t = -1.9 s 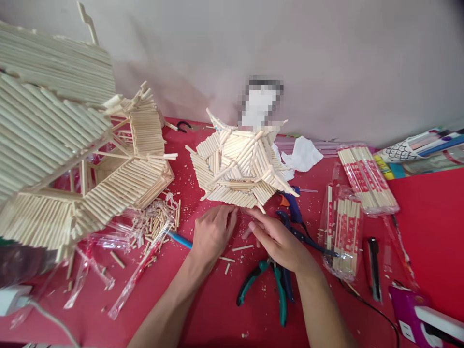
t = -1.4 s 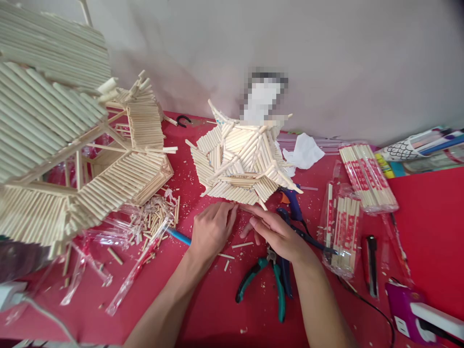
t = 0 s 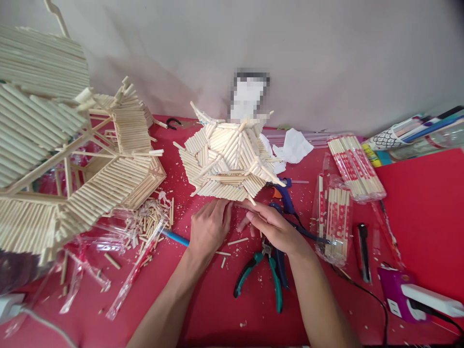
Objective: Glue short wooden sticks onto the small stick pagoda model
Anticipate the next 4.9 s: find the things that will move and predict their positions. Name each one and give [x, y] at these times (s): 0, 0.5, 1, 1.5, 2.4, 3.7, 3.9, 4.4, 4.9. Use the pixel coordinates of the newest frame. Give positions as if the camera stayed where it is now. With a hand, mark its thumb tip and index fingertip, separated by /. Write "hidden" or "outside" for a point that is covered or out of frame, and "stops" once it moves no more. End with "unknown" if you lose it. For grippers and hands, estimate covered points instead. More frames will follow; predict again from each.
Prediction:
blue hot glue gun: [284, 189] [284, 189] [284, 189] [283, 186] [289, 213] [279, 218] stops
right hand: [244, 212]/[231, 201] [246, 212]/[235, 200] [284, 190]/[287, 194] [279, 190]/[287, 198] [275, 217]/[275, 215] [263, 219]/[271, 223] stops

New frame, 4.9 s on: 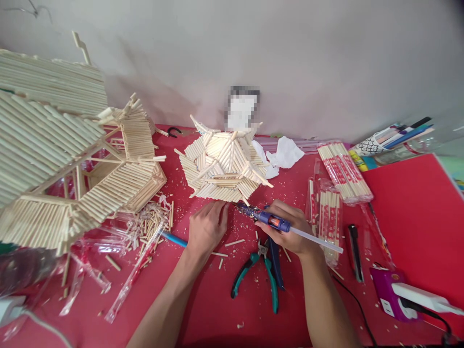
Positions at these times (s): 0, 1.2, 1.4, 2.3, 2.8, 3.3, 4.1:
blue hot glue gun: [271, 219] [284, 187] [281, 190] stops
left hand: [225, 207]/[225, 206] [224, 218]/[227, 209] [226, 220]/[230, 204] [217, 208]/[221, 208] [223, 208]/[223, 213] stops
right hand: [257, 221]/[265, 224] [281, 201]/[285, 200] [281, 200]/[287, 197] [241, 205]/[234, 199] [240, 206]/[233, 200] [237, 207]/[230, 203] [232, 207]/[227, 202]

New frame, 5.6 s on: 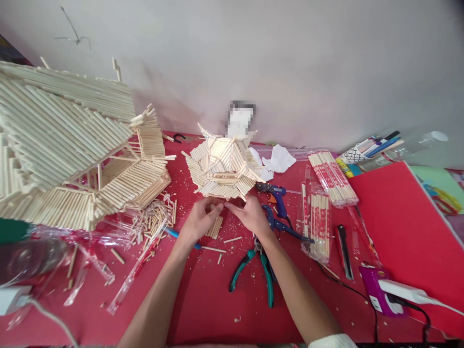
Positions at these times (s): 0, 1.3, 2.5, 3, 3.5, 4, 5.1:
left hand: [222, 205]/[221, 209] [203, 251]/[211, 254] [193, 251]/[202, 237] [194, 259]/[209, 247] [201, 270]/[221, 266] [205, 265]/[227, 255] [208, 255]/[234, 246]
right hand: [225, 203]/[225, 195] [210, 251]/[202, 247] [229, 246]/[213, 249] [245, 232]/[238, 224] [220, 265]/[215, 266] [229, 258]/[219, 259] [235, 243]/[233, 245]

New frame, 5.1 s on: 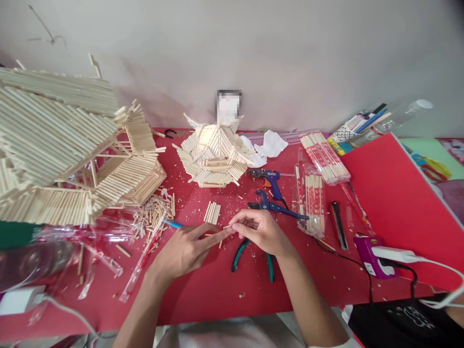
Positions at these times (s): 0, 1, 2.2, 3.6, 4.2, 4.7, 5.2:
left hand: [208, 240]/[231, 229] [222, 199]/[224, 197] [218, 197]/[220, 195] [196, 202]/[197, 202] [229, 235]/[227, 236] [197, 218]/[195, 219] [225, 229]/[231, 218]
right hand: [232, 225]/[230, 228] [234, 193]/[226, 189] [227, 193]/[222, 187] [244, 233]/[242, 235] [237, 209]/[230, 203] [226, 227]/[225, 224] [223, 226]/[222, 225]

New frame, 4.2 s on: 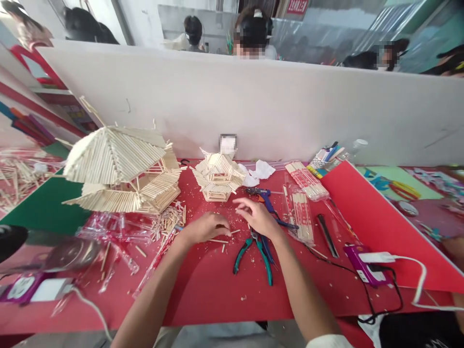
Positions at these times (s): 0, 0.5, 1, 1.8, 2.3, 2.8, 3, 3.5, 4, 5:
left hand: [231, 231]/[229, 234] [206, 217]/[205, 221] [228, 224]/[232, 218] [212, 209]/[216, 208] [225, 223]/[229, 218] [216, 217]/[221, 212] [220, 220]/[221, 218] [202, 213]/[204, 216] [215, 218]/[221, 217] [194, 210]/[189, 214]
right hand: [237, 211]/[232, 208] [229, 221]/[228, 222] [226, 221]/[226, 224] [233, 213]/[225, 210] [228, 219]/[221, 207] [232, 220]/[222, 214] [229, 227]/[218, 218] [227, 231]/[217, 226] [234, 224]/[220, 221] [231, 216]/[225, 212]

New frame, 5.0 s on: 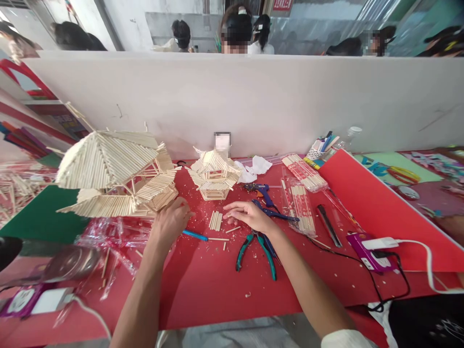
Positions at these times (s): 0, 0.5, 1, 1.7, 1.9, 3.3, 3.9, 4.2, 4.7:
left hand: [192, 210]/[187, 215] [213, 215]/[216, 215] [181, 208]/[181, 213] [183, 209]/[183, 207] [195, 210]/[193, 215] [202, 210]/[206, 215] [209, 223]/[212, 223] [213, 230]/[233, 220] [216, 230]/[234, 215]
right hand: [229, 213]/[224, 210] [226, 219]/[216, 216] [231, 217]/[222, 213] [235, 210]/[233, 210] [234, 211]/[233, 211] [234, 212]/[236, 212] [235, 217]/[228, 215] [234, 218]/[230, 217] [235, 220]/[232, 214]

